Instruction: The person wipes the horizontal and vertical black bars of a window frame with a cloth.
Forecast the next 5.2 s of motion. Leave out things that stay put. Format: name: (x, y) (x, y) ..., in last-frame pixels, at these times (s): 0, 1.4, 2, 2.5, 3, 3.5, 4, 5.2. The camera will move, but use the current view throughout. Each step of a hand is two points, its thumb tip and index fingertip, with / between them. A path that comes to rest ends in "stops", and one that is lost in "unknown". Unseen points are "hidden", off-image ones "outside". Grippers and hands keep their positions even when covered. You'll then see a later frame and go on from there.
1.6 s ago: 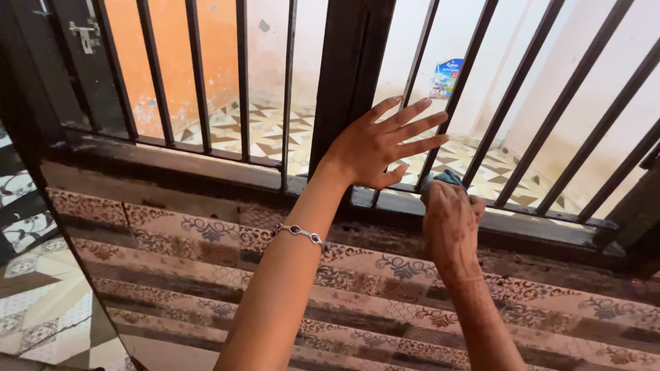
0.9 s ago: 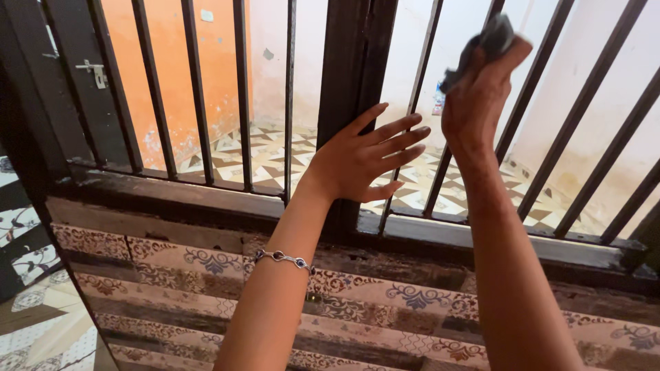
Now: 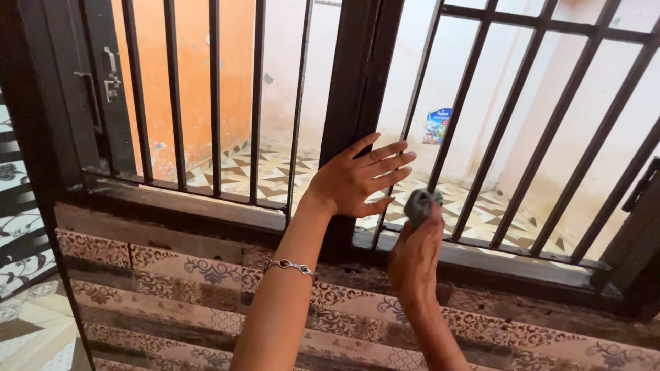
blue-grey cleaning cloth: (421, 204) (414, 110) (382, 218) (372, 231) (363, 217) (386, 76) (379, 143) (390, 90)
left hand: (391, 196)/(407, 172) (368, 160)/(386, 139) (363, 160)/(382, 135) (364, 159)/(381, 139) (364, 201)/(372, 197) (390, 87)/(382, 37) (383, 150)/(382, 111) (396, 94)/(391, 49)
right hand: (409, 226)/(430, 201) (409, 110)/(410, 119) (383, 238)/(382, 213) (359, 246)/(361, 226) (359, 232)/(370, 197) (420, 125)/(425, 106) (422, 124)/(422, 116) (396, 169)/(410, 150)

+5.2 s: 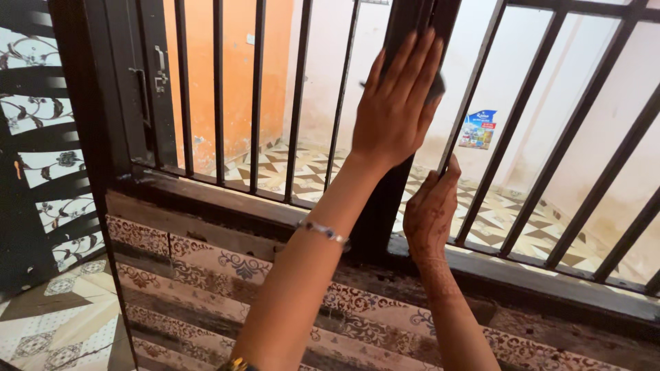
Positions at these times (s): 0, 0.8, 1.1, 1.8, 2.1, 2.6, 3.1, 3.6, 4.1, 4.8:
blue-grey cleaning cloth: (433, 88) hidden hidden hidden hidden (347, 28) (342, 92) (332, 168) (326, 196) (311, 154)
left hand: (439, 93)/(437, 44) (400, 227)/(399, 193) (397, 258)/(403, 225) (395, 263)/(400, 230) (358, 248)/(385, 233) (362, 33)/(343, 30) (350, 95)/(344, 105) (338, 175)/(328, 169) (319, 215)/(321, 184) (306, 167)/(314, 159)

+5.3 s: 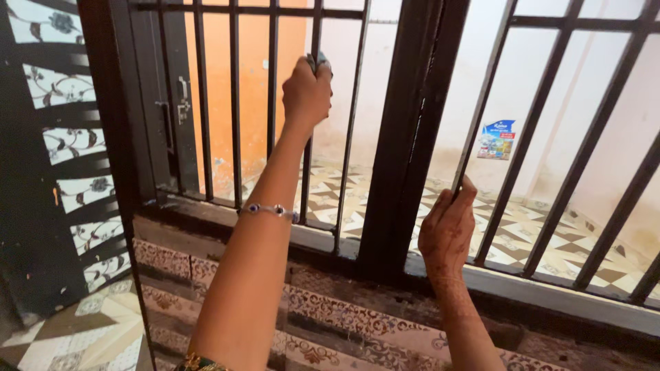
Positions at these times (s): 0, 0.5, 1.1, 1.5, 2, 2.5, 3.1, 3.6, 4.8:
blue-grey cleaning cloth: (319, 62) (316, 137) (311, 183) (302, 216) (281, 90) (286, 107) (277, 180) (281, 198) (220, 176)
left hand: (325, 68)/(322, 80) (318, 134)/(315, 146) (317, 194)/(309, 186) (282, 220)/(296, 206) (265, 90)/(263, 68) (284, 101)/(273, 104) (287, 174)/(271, 166) (282, 198)/(264, 171) (210, 178)/(215, 158)
right hand: (447, 189)/(458, 178) (448, 189)/(458, 177) (449, 187)/(460, 176) (450, 188)/(462, 176) (406, 188)/(431, 161) (334, 174)/(346, 133) (340, 175)/(344, 133) stops

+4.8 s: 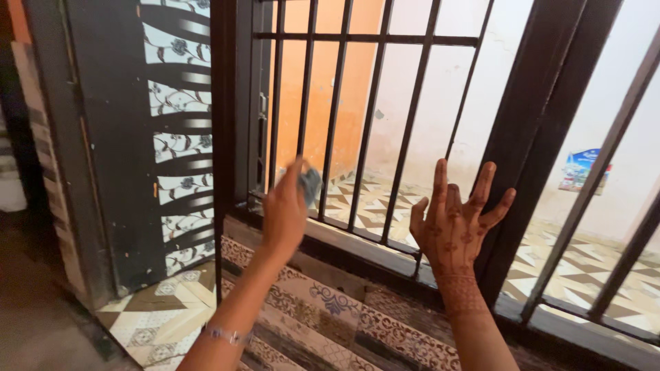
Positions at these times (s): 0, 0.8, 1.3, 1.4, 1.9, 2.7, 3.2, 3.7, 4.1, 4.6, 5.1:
blue-grey cleaning cloth: (308, 185) (338, 124) (332, 178) (329, 184) (321, 210) (284, 158) (308, 116) (305, 143) (294, 187) (288, 195) (273, 204)
left hand: (299, 187)/(306, 168) (337, 108)/(337, 126) (329, 162)/(329, 175) (327, 175)/(327, 183) (319, 216)/(315, 200) (273, 161)/(279, 147) (293, 88)/(300, 114) (290, 115)/(300, 138) (282, 167)/(291, 186) (283, 195)/(280, 184) (262, 217)/(275, 200)

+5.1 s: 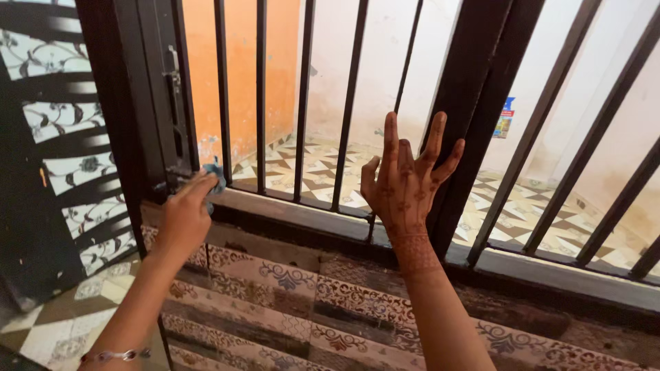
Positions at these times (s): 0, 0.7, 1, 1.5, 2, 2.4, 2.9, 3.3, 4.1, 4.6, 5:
blue-grey cleaning cloth: (212, 181) (198, 77) (198, 82) (201, 145) (197, 162) (184, 172) (160, 57) (171, 146) (145, 141) (176, 188) (184, 200)
left hand: (201, 198)/(214, 176) (184, 48)/(178, 50) (185, 59)/(183, 67) (191, 129)/(191, 132) (193, 164)/(184, 146) (157, 175)/(173, 160) (147, 68)/(136, 61) (165, 145)/(169, 144) (104, 134)/(107, 124) (168, 194)/(161, 190) (165, 197)/(159, 193)
right hand: (384, 158)/(393, 112) (337, 215)/(318, 177) (338, 209)/(330, 183) (336, 206)/(330, 185) (337, 207)/(333, 186) (340, 208)/(334, 189) (337, 210)/(330, 186) (340, 205)/(331, 183) (342, 201)/(333, 181) stops

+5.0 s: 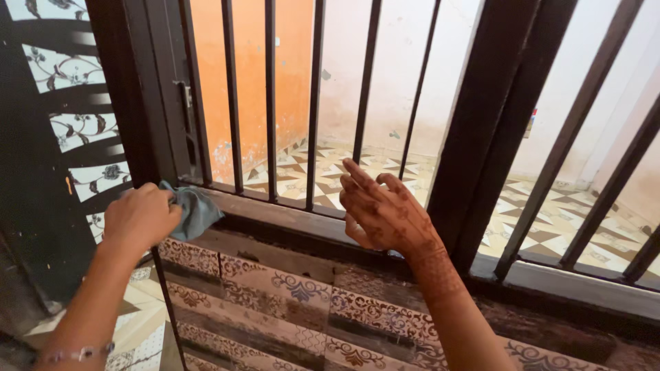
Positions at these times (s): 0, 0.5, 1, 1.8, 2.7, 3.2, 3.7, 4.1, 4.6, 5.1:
blue-grey cleaning cloth: (193, 211) (215, 204) (288, 226) (361, 259) (291, 224) (292, 224) (242, 208) (283, 231) (385, 277) (453, 167)
left hand: (174, 208)/(169, 204) (205, 198)/(204, 195) (277, 215)/(276, 214) (359, 244)/(357, 244) (287, 216)/(276, 214) (349, 233)/(342, 233) (249, 203)/(230, 203) (285, 224)/(289, 220) (372, 239)/(358, 230) (429, 168)/(402, 133)
right hand: (352, 215)/(347, 195) (354, 213)/(346, 193) (358, 218)/(347, 193) (348, 227)/(349, 200) (348, 216)/(350, 202) (346, 223)/(351, 208) (353, 220)/(358, 215) (334, 268)/(342, 223) (368, 325)/(418, 252) (459, 189)/(465, 166)

